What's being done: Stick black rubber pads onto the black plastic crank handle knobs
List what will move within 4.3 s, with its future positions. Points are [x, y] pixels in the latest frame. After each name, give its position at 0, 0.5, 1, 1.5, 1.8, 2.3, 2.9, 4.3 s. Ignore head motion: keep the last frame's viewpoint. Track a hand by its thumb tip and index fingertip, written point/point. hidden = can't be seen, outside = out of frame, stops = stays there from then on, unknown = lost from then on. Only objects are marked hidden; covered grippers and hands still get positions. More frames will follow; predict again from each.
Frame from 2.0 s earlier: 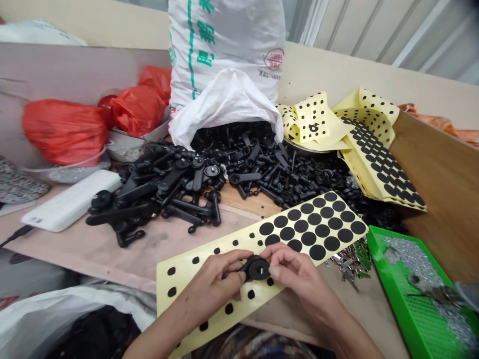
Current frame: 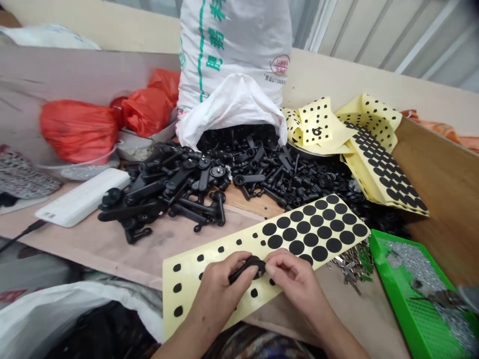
yellow backing sheet of black pads: [267, 257] [267, 257] [268, 250] [269, 244] [270, 250] [269, 252] [271, 251] [265, 262]
black plastic crank handle: [245, 268] [232, 280] hidden hidden hidden hidden hidden hidden
black plastic crank handle: hidden hidden hidden [206, 207] [233, 225] [237, 233] [226, 246] [260, 261]
black plastic crank handle: [221, 206] [221, 206] [221, 206] [230, 210] [221, 206] [222, 215] [247, 213] [247, 213]
round black rubber pad: [257, 264] [242, 271] hidden hidden hidden hidden hidden hidden
round black rubber pad: hidden hidden hidden hidden hidden hidden [269, 247] [272, 262]
left hand: [253, 269]/[254, 262] [243, 276]/[248, 270] [182, 253]/[189, 235] [217, 221]/[231, 207] [224, 231]/[238, 218] [235, 243]/[249, 234] [256, 248]/[264, 244] [262, 261]/[268, 250]
right hand: [268, 267]/[268, 277] [249, 269]/[239, 270] [280, 243]/[272, 242] [278, 234]/[271, 234] [280, 239]/[273, 237] [277, 232]/[273, 235] [275, 242]/[271, 247] [284, 260]/[287, 268]

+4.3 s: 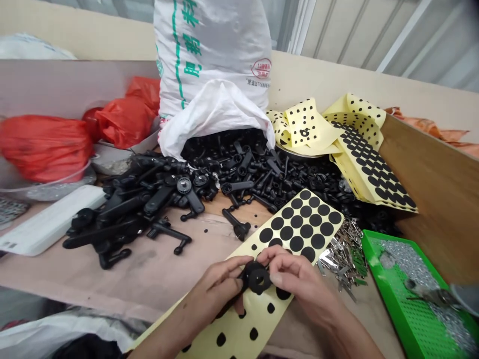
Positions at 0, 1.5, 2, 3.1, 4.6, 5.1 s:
yellow backing sheet of black pads: [258, 271] [258, 271] [258, 271] [255, 284] [257, 278] [257, 278]
black plastic crank handle: [247, 278] [244, 280] [231, 286] hidden hidden hidden
black plastic crank handle: [236, 223] [236, 223] [236, 223] [236, 223] [238, 247] [252, 275]
round black rubber pad: [259, 279] [250, 278] [239, 284] hidden hidden hidden
round black rubber pad: hidden hidden hidden hidden [280, 283] [266, 278]
left hand: [248, 279]/[258, 263] [248, 275]/[250, 273] [236, 284]/[240, 276] unknown
right hand: [271, 277]/[275, 285] [261, 275]/[262, 287] [253, 267]/[248, 265] [276, 273]/[272, 279] [292, 282]/[297, 290] [278, 275]/[284, 283]

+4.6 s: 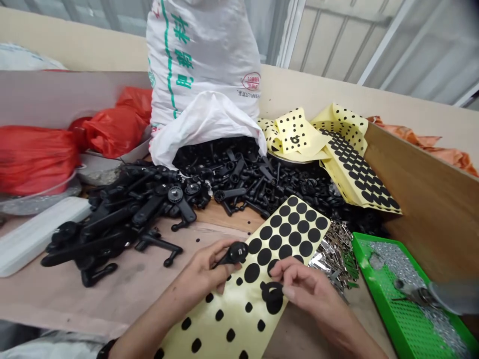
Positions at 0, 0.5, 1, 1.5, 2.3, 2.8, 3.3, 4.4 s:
yellow backing sheet of black pads: [253, 277] [253, 277] [253, 277] [253, 277] [253, 277] [253, 277] [253, 277] [268, 286]
black plastic crank handle: [231, 256] [244, 286] [244, 290] [242, 290] [242, 293] [242, 292] [238, 294] hidden
round black rubber pad: [272, 292] [258, 288] [256, 289] [253, 289] [252, 292] [252, 292] [247, 293] hidden
left hand: [238, 264]/[241, 244] [246, 304]/[262, 272] [247, 306]/[262, 276] [247, 301]/[261, 279] [246, 308]/[263, 281] [250, 295]/[256, 280] [244, 292]/[251, 296] unknown
right hand: [284, 290]/[290, 298] [270, 283]/[277, 292] [264, 285]/[273, 293] [263, 286]/[271, 294] [262, 286]/[270, 294] [258, 286]/[267, 295] [263, 284]/[258, 295] [262, 280]/[262, 269]

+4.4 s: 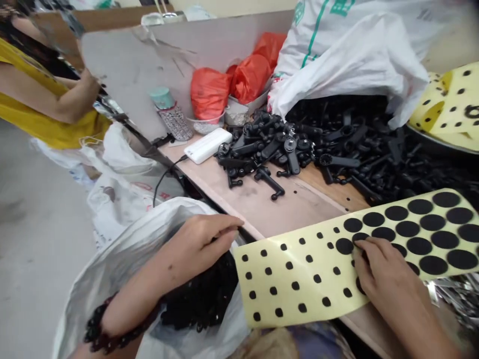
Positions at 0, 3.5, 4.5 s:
yellow backing sheet of black pads: [352, 261] [341, 257] [341, 257]
black plastic crank handle: [269, 182] [344, 241] [351, 243]
round black rubber pad: hidden [369, 250] [358, 247]
right hand: [351, 253]/[349, 244] [386, 252]/[372, 258] [375, 251]/[377, 262]

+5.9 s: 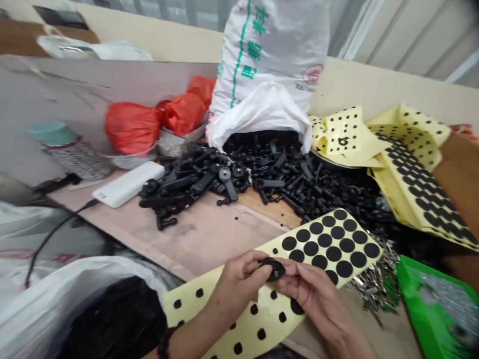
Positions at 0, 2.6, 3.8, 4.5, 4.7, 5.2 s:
yellow backing sheet of black pads: [280, 279] [272, 268] [279, 272] stops
black plastic crank handle: hidden hidden [275, 284] [280, 266] [280, 283] [280, 280]
round black rubber pad: [297, 305] [297, 305] [301, 301] [316, 288] [315, 283] [305, 285]
left hand: [271, 266]/[273, 263] [220, 192]/[226, 183] [260, 299]/[281, 303] [262, 272]/[279, 262] [261, 288]/[287, 289] [278, 287]/[290, 274]
right hand: [295, 262]/[282, 259] [313, 298]/[298, 299] [310, 319]/[308, 328] [331, 295]/[329, 307] [326, 288]/[327, 298] [318, 291]/[320, 301]

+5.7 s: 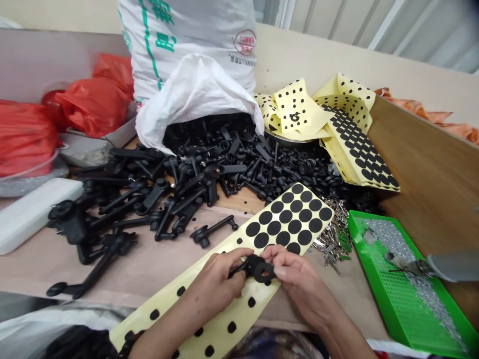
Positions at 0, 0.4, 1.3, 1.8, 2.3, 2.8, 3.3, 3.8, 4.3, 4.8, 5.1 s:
round black rubber pad: [264, 272] [260, 269] stops
left hand: [243, 275]/[256, 255] [243, 277]/[257, 255] [239, 277]/[258, 258] [240, 278]/[260, 268] [235, 273]/[255, 261] [235, 271]/[254, 262] [242, 267]/[254, 258] [246, 265]/[254, 258] [243, 267]/[255, 257] stops
right hand: [276, 271]/[280, 278] [273, 269]/[277, 277] [270, 271]/[273, 279] [270, 273]/[273, 279] [267, 275]/[271, 284] [268, 271]/[271, 279] [266, 271]/[271, 278] [267, 271]/[272, 280] [269, 275]/[273, 283] [271, 271]/[276, 281] [270, 271]/[275, 279]

